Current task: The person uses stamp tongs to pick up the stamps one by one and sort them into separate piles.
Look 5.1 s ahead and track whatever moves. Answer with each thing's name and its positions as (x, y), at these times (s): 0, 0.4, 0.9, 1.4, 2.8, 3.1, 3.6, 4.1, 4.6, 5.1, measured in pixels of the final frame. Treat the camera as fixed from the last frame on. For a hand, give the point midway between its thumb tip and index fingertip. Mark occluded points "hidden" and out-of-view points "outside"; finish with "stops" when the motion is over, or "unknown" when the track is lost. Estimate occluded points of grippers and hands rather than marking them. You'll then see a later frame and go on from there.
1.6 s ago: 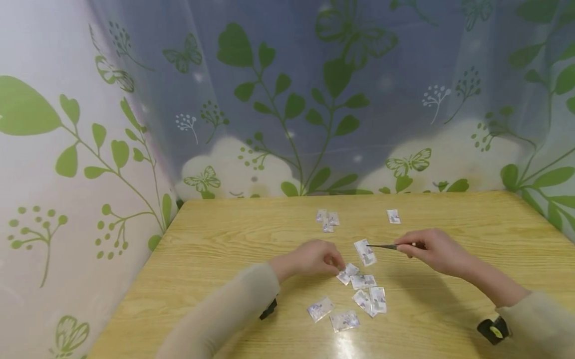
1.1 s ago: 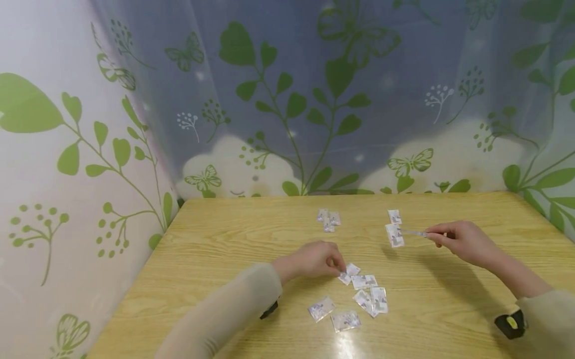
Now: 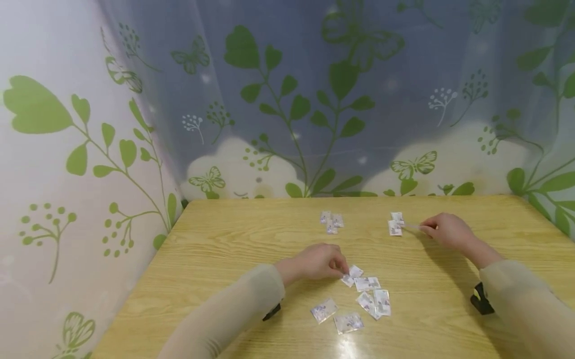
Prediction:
metal stamp tongs: (419, 227) (418, 227) (425, 225) (406, 232) (386, 270) (382, 269) (373, 261) (375, 263) (377, 253) (412, 230)
white postage stamp: (352, 276) (352, 276) (352, 276) (352, 276) (352, 276) (352, 276) (352, 272) (352, 270) (354, 258) (386, 233)
left hand: (342, 272) (342, 271) (342, 271) (342, 272) (342, 271) (342, 271) (341, 272) (341, 272) (344, 269) (356, 281)
right hand: (413, 226) (415, 226) (420, 224) (401, 230) (379, 265) (377, 265) (371, 258) (371, 260) (375, 249) (408, 229)

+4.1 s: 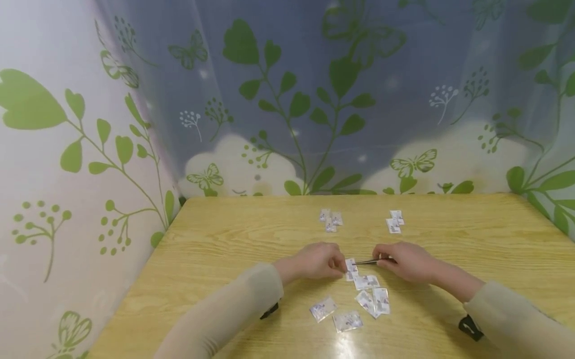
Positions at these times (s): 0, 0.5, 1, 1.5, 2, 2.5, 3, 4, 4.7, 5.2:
metal stamp tongs: (374, 261) (376, 252) (412, 229) (434, 226) (430, 226) (429, 227) (439, 229) (404, 261) (398, 273) (391, 274)
white postage stamp: (351, 269) (353, 257) (385, 232) (409, 230) stops
left hand: (340, 270) (343, 268) (355, 279) stops
right hand: (370, 258) (374, 248) (408, 228) (428, 224) (424, 224) (423, 225) (432, 228) (399, 258) (394, 270) (389, 271)

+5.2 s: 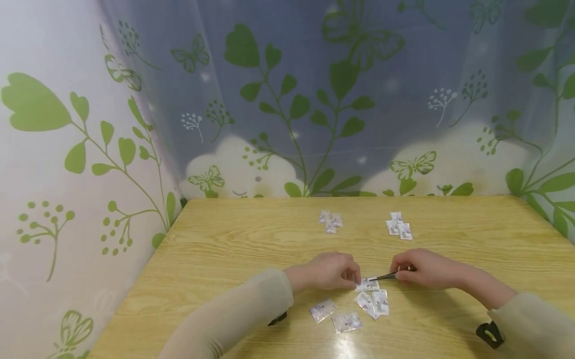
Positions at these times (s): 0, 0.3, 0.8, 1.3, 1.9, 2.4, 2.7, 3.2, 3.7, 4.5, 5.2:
metal stamp tongs: (391, 275) (390, 277) (382, 262) (380, 268) (373, 279) (373, 269) (373, 269) (377, 266) (407, 245) (446, 230) (436, 214)
white postage stamp: (367, 284) (367, 285) (359, 268) (356, 272) (350, 279) (350, 279) (350, 279) (353, 276) (378, 252) (417, 238) (411, 223)
left hand: (353, 281) (353, 280) (342, 273) (339, 272) (342, 273) (342, 273) (342, 273) (343, 271) (347, 280) (354, 291) (354, 291)
right hand: (389, 271) (387, 271) (381, 258) (378, 264) (372, 273) (372, 264) (372, 263) (376, 261) (404, 243) (440, 227) (430, 212)

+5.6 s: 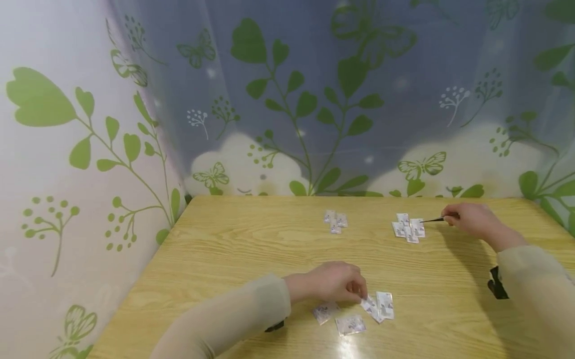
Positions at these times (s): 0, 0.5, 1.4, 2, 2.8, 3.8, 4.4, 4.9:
metal stamp tongs: (441, 219) (444, 220) (436, 247) (419, 289) (414, 295) (398, 291) (399, 295) (395, 291)
right hand: (435, 217) (439, 218) (430, 245) (412, 284) (407, 290) (390, 286) (391, 290) (388, 286)

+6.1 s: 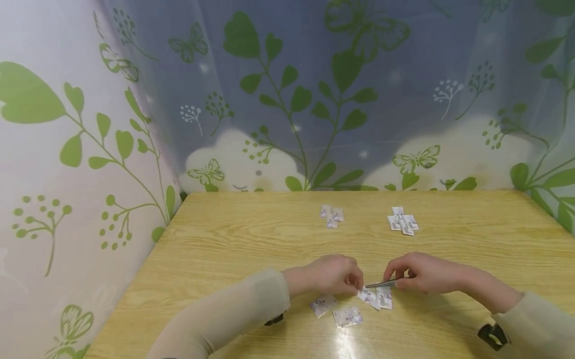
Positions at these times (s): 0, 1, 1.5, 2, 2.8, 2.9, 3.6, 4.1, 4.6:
metal stamp tongs: (390, 282) (387, 279) (385, 284) (394, 283) (390, 286) (390, 286) (382, 256) (388, 261) (384, 277)
white postage stamp: (369, 298) (369, 298) (368, 306) (368, 306) (370, 306) (369, 307) (359, 268) (358, 269) (357, 276)
white postage stamp: (385, 296) (385, 296) (390, 308) stops
left hand: (354, 286) (351, 284) (352, 284) (355, 290) (353, 295) (353, 294) (350, 274) (346, 270) (346, 267)
right hand: (383, 277) (380, 274) (379, 279) (386, 278) (384, 281) (384, 280) (377, 251) (383, 256) (378, 273)

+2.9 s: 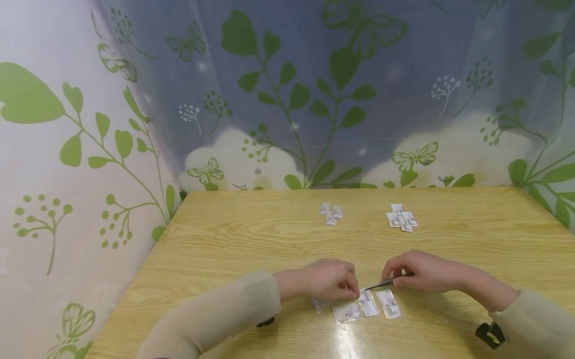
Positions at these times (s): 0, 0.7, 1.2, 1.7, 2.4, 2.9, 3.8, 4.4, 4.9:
metal stamp tongs: (388, 282) (381, 253) (387, 258) (383, 274) (384, 260) (379, 266) (370, 256) (402, 236) (449, 227)
white postage stamp: (368, 303) (358, 265) (357, 266) (356, 273) (352, 266) (350, 268) (350, 267) (376, 246) (420, 233)
left hand: (352, 291) (349, 271) (346, 267) (345, 264) (343, 269) (343, 270) (342, 270) (349, 274) (370, 291)
right hand: (382, 277) (376, 248) (382, 253) (377, 270) (379, 259) (375, 261) (366, 251) (397, 234) (439, 225)

